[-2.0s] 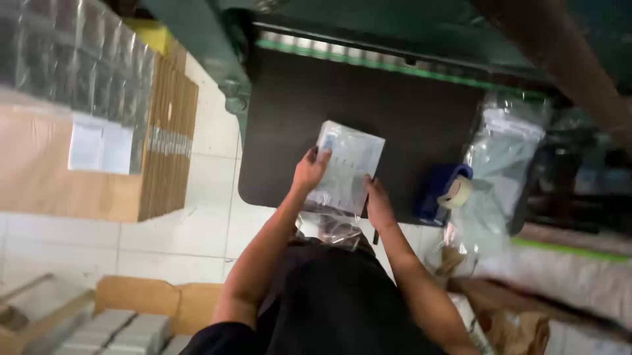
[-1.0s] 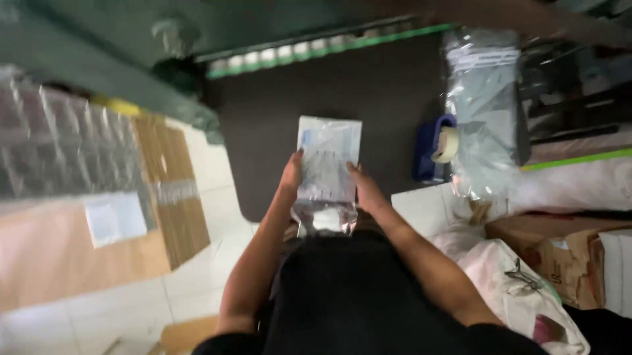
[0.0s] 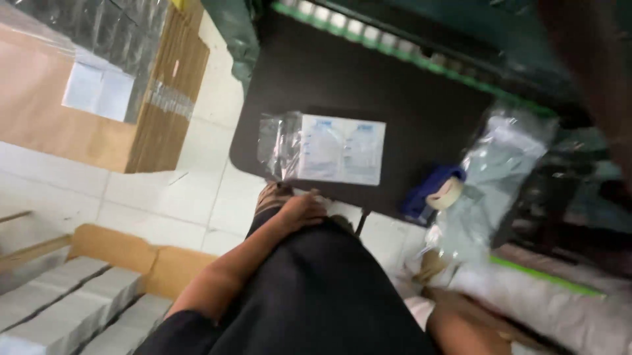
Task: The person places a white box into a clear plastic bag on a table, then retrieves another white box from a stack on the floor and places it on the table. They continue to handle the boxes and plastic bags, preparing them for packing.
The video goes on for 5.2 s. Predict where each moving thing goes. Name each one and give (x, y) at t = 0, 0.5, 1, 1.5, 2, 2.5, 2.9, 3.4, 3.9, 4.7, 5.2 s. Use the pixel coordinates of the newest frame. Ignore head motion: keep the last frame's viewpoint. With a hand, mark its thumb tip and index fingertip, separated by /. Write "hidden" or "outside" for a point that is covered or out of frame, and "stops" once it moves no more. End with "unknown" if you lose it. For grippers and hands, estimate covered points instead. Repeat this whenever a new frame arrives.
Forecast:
white box wrapped in clear plastic: (340, 150) (347, 145) (343, 143) (339, 153) (333, 162) (330, 166) (335, 166) (338, 160) (330, 163) stops
left hand: (322, 189)/(321, 197) (294, 159)/(298, 167) (295, 125)/(286, 135) (306, 148)/(308, 146) (308, 148)/(308, 136) (322, 91)/(320, 78) (350, 118)/(335, 88) (344, 120)/(329, 90) (329, 93)/(319, 77) (355, 117)/(341, 118) (346, 98)/(342, 96)
right hand: (431, 255)/(435, 260) (418, 207)/(421, 204) (382, 123)/(384, 120) (360, 170)/(364, 172) (357, 167)/(374, 163) (329, 132)/(345, 112) (381, 105)/(397, 101) (402, 98)/(407, 95) (335, 127)/(345, 110) (378, 119)/(378, 112) (359, 106)/(350, 109)

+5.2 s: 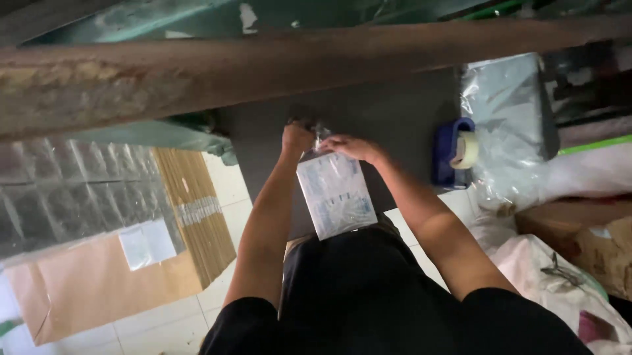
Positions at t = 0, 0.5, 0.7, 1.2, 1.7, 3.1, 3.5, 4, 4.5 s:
left hand: (313, 130)/(309, 130) (321, 140)/(317, 136) (325, 149)/(324, 149) (326, 172)/(315, 156) (339, 187)/(331, 166) (326, 187)/(327, 172) (325, 188)/(326, 177) (338, 206)/(325, 174) (347, 230)/(344, 198)
right hand: (324, 143)/(319, 147) (322, 154)/(321, 155) (327, 154)/(327, 153) (331, 169)/(325, 164) (371, 186)/(361, 174) (374, 192)/(373, 179) (329, 169)/(345, 141) (385, 232)/(395, 219) (370, 235)/(364, 226)

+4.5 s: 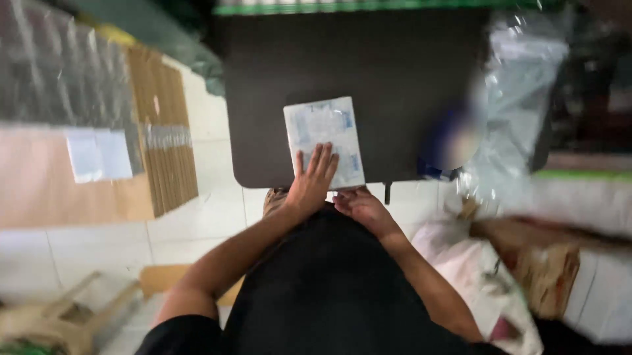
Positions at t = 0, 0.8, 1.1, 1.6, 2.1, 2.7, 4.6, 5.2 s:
white box wrapped in clear plastic: (324, 144) (306, 150) (293, 270) (257, 338) (181, 281) (87, 160) (86, 143) (86, 143)
left hand: (329, 188)/(336, 154) (300, 173)/(268, 154) (261, 307)/(258, 294) outside (153, 303)/(157, 296) (63, 168)/(53, 164) (164, 298)/(168, 297) (299, 230)/(297, 227)
right hand: (349, 199)/(346, 189) (368, 167)/(365, 143) (317, 240)/(309, 221) (267, 308)/(264, 283) (190, 267)/(197, 252) (107, 164)/(121, 155) (395, 249)/(399, 243) (467, 151)/(470, 149)

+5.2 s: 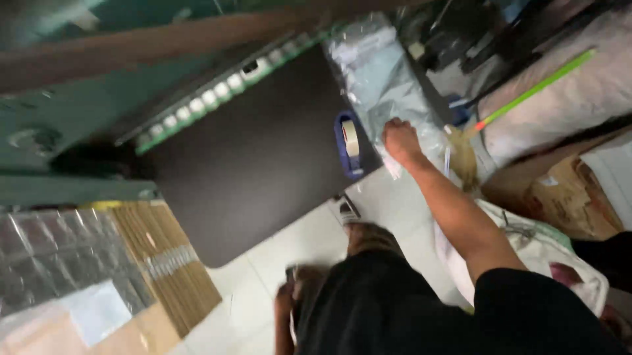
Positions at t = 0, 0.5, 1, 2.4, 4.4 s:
empty clear plastic bag: (387, 99) (380, 86) (374, 92) (408, 86) (419, 191)
left hand: (294, 281)/(293, 280) (324, 229)/(315, 225) (409, 151)/(377, 150) (389, 128)/(378, 131) (336, 198)/(307, 166)
right hand: (385, 132)/(388, 129) (388, 113)/(387, 117) (393, 93)/(401, 92) (458, 50)/(457, 51) (485, 74)/(488, 69)

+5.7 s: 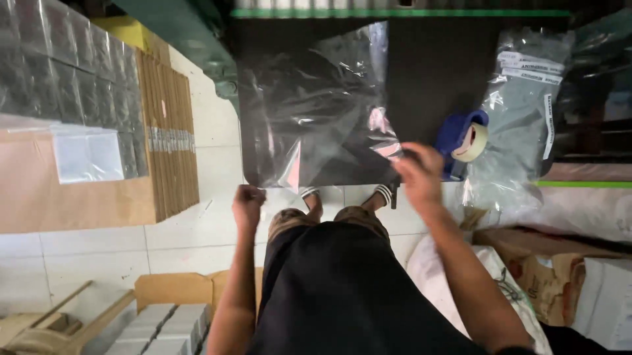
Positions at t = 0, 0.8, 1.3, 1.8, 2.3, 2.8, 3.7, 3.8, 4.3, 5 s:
empty clear plastic bag: (318, 113) (318, 124) (324, 121) (323, 126) (313, 125) (313, 109) (310, 109) (305, 109) (314, 112) (307, 110)
left hand: (264, 193)/(256, 190) (292, 126)/(282, 98) (299, 134)/(287, 105) (300, 138)/(291, 96) (323, 146)/(304, 117) (360, 109)/(355, 84) (409, 122)/(382, 103) (396, 122)/(377, 109) (401, 126)/(380, 112) (385, 114)/(382, 113)
right hand: (393, 168)/(391, 168) (396, 200)/(411, 180) (368, 197)/(384, 171) (326, 226)/(321, 210) (366, 119)/(377, 94) (384, 143)/(399, 134) (384, 152)/(394, 144) (381, 155)/(389, 149) (383, 152)/(388, 142) (388, 138)/(388, 141)

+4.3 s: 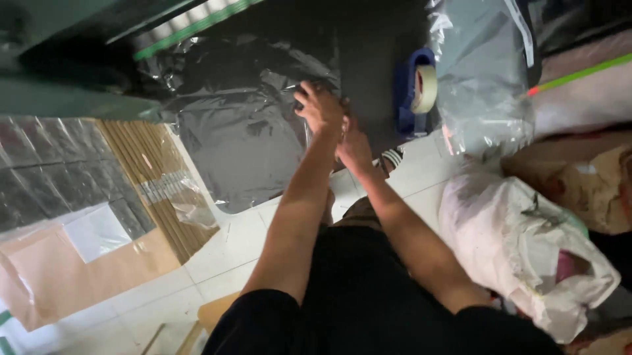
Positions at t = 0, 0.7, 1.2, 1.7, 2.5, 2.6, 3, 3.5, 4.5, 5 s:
empty clear plastic bag: (252, 123) (247, 124) (253, 126) (261, 130) (271, 133) (274, 131) (261, 132) (259, 136) (246, 144) (255, 119)
left hand: (347, 100)/(320, 94) (327, 94)/(326, 92) (314, 90)/(312, 88) (306, 114)/(282, 105) (212, 162)/(204, 162) (214, 166)/(214, 160) (207, 182)/(210, 177) (209, 177)/(211, 175) (194, 285)/(194, 285) (191, 264)/(185, 263)
right hand: (338, 135)/(340, 122) (338, 118)/(340, 120) (393, 174)/(396, 172) (407, 139)/(405, 141) (212, 149)/(181, 151) (201, 148)/(180, 156) (203, 160)/(211, 161) (195, 170)/(204, 164) (217, 125)/(185, 107) (247, 131)/(245, 96)

